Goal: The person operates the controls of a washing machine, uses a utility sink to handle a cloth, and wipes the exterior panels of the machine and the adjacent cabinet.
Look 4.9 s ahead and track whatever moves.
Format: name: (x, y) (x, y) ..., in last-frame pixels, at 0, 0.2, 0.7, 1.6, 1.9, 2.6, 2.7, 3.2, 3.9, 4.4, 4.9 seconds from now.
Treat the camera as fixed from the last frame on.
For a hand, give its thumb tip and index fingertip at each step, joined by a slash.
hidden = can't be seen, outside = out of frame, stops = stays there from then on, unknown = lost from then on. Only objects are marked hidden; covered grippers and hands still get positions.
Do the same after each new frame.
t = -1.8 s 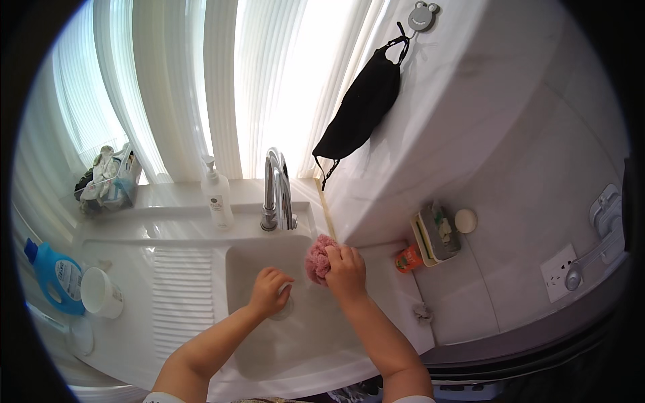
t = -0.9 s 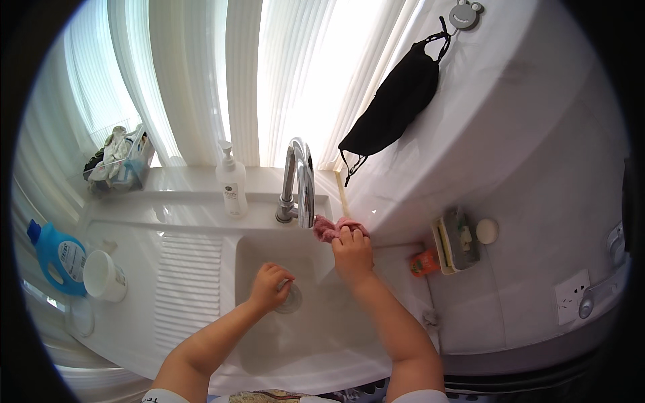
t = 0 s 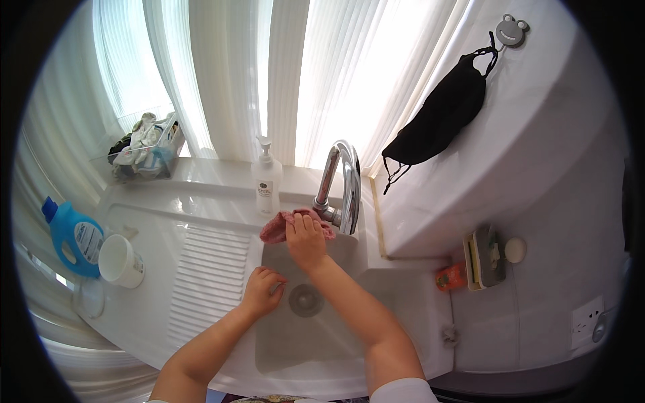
pink cloth: (292, 226) (286, 218) (345, 305) (335, 315) (338, 315) (356, 308) (352, 309) (346, 319) (431, 263) (393, 273) (414, 274)
left hand: (284, 287)/(287, 281) (278, 291)/(281, 287) (302, 304)/(305, 293) (329, 302)/(340, 304) (336, 294)/(342, 300) (356, 284)/(355, 294) (352, 285)/(355, 296) (353, 293)/(352, 300) (343, 302)/(343, 302) (343, 308)/(341, 307) (325, 319)/(323, 317)
right hand: (296, 233)/(296, 224) (288, 229)/(286, 222) (325, 336)/(330, 310) (349, 307)/(345, 294) (345, 298)/(339, 304) (363, 294)/(355, 297) (362, 294)/(356, 298) (354, 302)/(353, 301) (427, 255)/(435, 258) (412, 265)/(418, 261) (429, 251)/(428, 263)

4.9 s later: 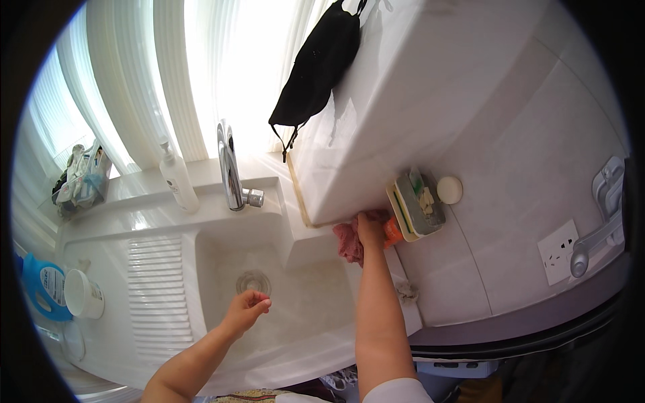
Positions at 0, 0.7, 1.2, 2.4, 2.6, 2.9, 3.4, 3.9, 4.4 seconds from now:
pink cloth: (352, 238) (370, 254) (384, 312) (328, 370) (356, 359) (207, 388) (110, 377) (104, 368) (102, 383)
left hand: (269, 302)/(267, 300) (286, 305)/(285, 304) (273, 317)/(273, 315) (177, 373)/(171, 367) (191, 394)/(182, 389) outside (116, 373)/(99, 370) (117, 365)/(109, 361) (104, 379)/(100, 375)
right hand: (360, 212)/(365, 224) (364, 264)/(374, 252) (384, 321)/(384, 308) (333, 370)/(317, 370) (356, 362)/(349, 353) (209, 393)/(193, 384) (115, 372)/(97, 359) (93, 350)/(89, 347) (89, 352)/(87, 347)

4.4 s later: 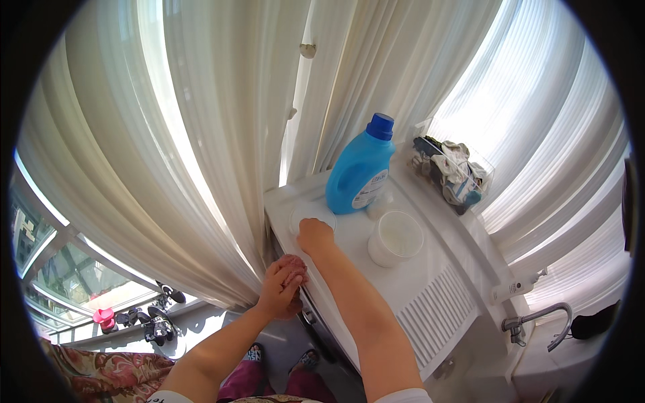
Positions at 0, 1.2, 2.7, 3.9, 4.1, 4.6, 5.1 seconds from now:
pink cloth: (290, 274) (307, 264) (318, 251) (310, 242) (328, 217) (318, 221) (390, 167)
round white plastic lid: (308, 219) (375, 236) (410, 227) (422, 213) stops
white plastic tub: (395, 239) (395, 239) (404, 234) (415, 219) stops
left hand: (301, 279)/(301, 271) (335, 241)/(337, 233) (322, 212)/(323, 221) (307, 204)/(317, 214) (307, 197)/(315, 198) (311, 225)/(301, 208) (319, 232)/(303, 207)
right hand: (301, 237)/(305, 233) (394, 253)/(400, 249) (381, 261)/(391, 250) (339, 202)/(359, 184) (335, 225)/(335, 201) (319, 233)/(309, 216) (375, 162)/(379, 159)

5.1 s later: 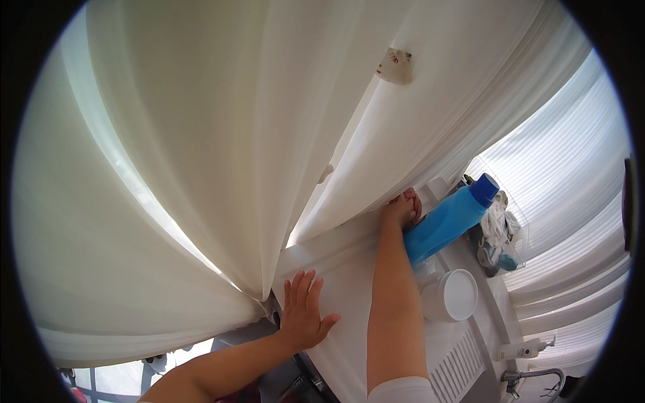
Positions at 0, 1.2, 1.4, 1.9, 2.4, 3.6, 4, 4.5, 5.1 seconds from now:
pink cloth: (410, 205) (284, 277) (309, 336) (421, 349) (348, 356) (292, 393) outside (293, 329) (277, 345)
left hand: (336, 317)/(313, 280) (242, 290)/(252, 278) (258, 296)/(265, 283) (325, 315)/(323, 291) (328, 314)/(317, 280) (280, 376)/(291, 371) outside (302, 344)/(300, 329) (278, 348)/(279, 342)
right hand: (393, 197)/(398, 192) (264, 302)/(258, 285) (283, 352)/(272, 339) (409, 366)/(421, 352) (330, 365)/(341, 347) outside outside outside outside/(312, 402)

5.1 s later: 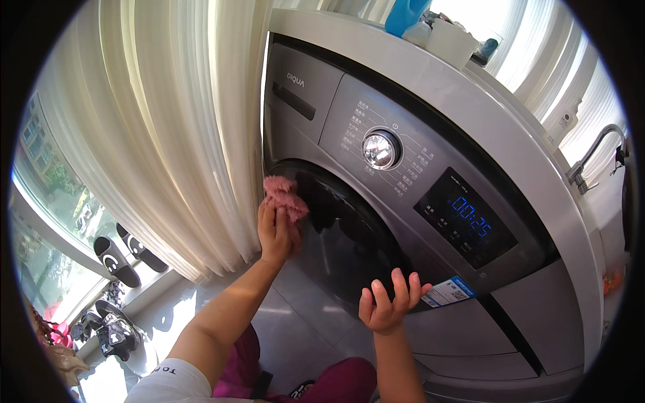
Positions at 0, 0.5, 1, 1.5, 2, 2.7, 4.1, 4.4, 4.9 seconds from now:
pink cloth: (285, 204) (370, 255) (395, 272) (294, 216) (292, 112) (281, 209) (342, 266) (359, 252) (457, 300)
left hand: (288, 211)/(286, 198) (366, 273)/(370, 262) (376, 284)/(385, 272) (283, 193)/(282, 187) (294, 95)/(286, 91) (261, 184)/(262, 168) (345, 275)/(349, 266) (367, 272)/(378, 262) (425, 331)/(444, 320)
right hand: (366, 291)/(376, 281) (378, 297)/(390, 284) (368, 296)/(390, 279) (366, 278)/(387, 266) (361, 278)/(380, 268) (326, 274)/(327, 258) (358, 297)/(362, 290) (350, 312)/(367, 301) (448, 319)/(458, 304)

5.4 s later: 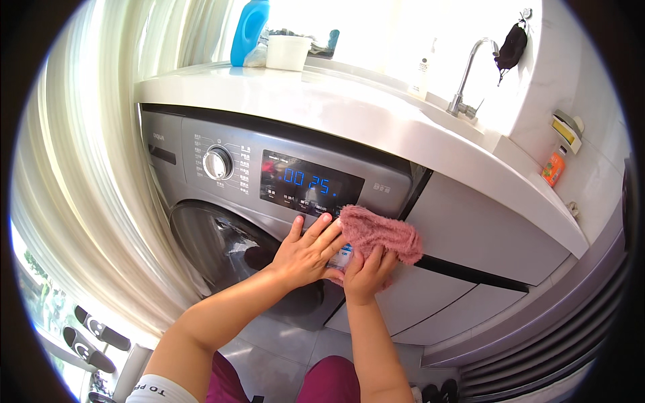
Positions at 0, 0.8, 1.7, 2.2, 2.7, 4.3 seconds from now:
pink cloth: (377, 237) (407, 216) (413, 251) (522, 263) (402, 195) (488, 295)
left hand: (340, 271)/(343, 230) (351, 271)/(361, 252) (381, 235)/(387, 234) (392, 278)/(408, 256) (412, 271)/(412, 231) (370, 297)/(390, 275)
right hand: (354, 249)/(374, 237) (410, 219)/(417, 202) (391, 245)/(398, 230) (523, 253)/(526, 251) (400, 211)/(400, 194) (484, 289)/(493, 285)

